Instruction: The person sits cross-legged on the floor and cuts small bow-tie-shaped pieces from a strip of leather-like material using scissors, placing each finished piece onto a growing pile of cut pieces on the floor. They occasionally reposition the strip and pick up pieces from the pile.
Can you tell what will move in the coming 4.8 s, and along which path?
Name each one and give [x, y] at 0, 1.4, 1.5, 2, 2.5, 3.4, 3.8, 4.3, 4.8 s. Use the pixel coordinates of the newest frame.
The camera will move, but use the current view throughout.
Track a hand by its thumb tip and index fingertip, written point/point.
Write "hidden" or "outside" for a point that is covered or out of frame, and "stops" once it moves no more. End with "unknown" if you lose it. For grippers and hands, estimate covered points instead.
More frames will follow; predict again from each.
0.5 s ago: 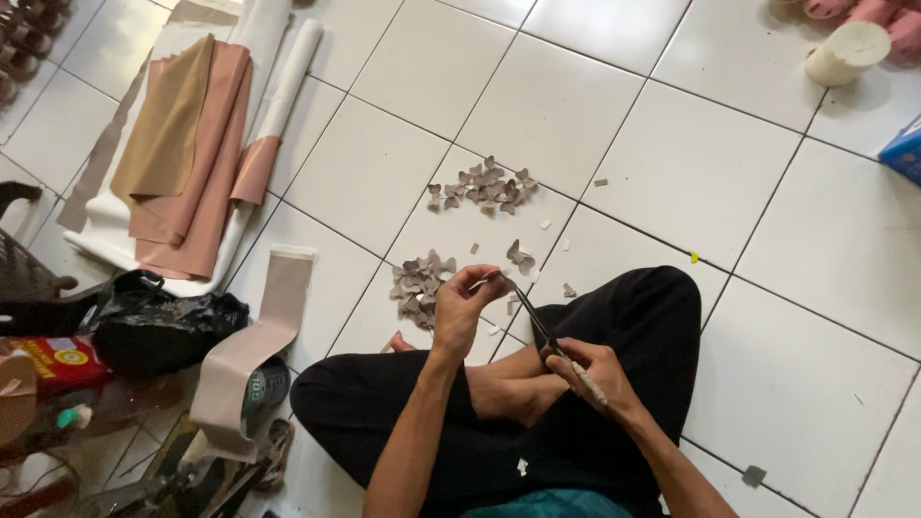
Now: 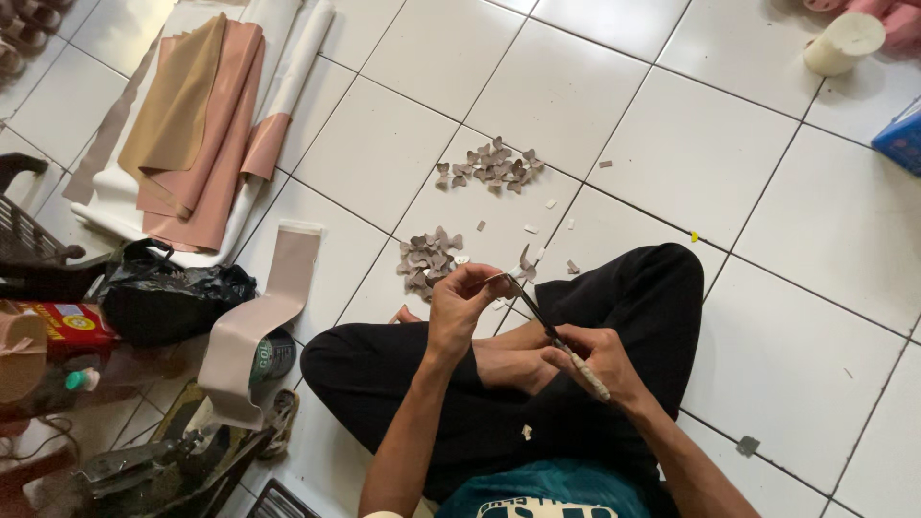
large scissors with wrapped handle: [554, 335] [584, 322] [572, 326] [552, 348] [552, 352] [575, 315] [561, 308] [546, 308] [545, 309]
small taupe bow-tie leather piece: [443, 176] [443, 176] [443, 176] [443, 176] [443, 176] [443, 176] [443, 176] [442, 170] [478, 228]
left hand: [502, 282]/[503, 275] [498, 283]/[497, 269] [496, 282]/[494, 266] [493, 298]/[489, 281] [493, 304]/[488, 288] [431, 279]/[412, 261] [474, 201]/[460, 191] [449, 162]/[434, 165] [474, 232]/[477, 224]
right hand: [542, 353]/[550, 351] [575, 325]/[567, 341] [564, 335]/[559, 343] [540, 362]/[539, 350] [539, 371]/[540, 361] [579, 318]/[564, 339] [558, 316]/[549, 330] [542, 312]/[540, 331] [534, 319]/[534, 313]

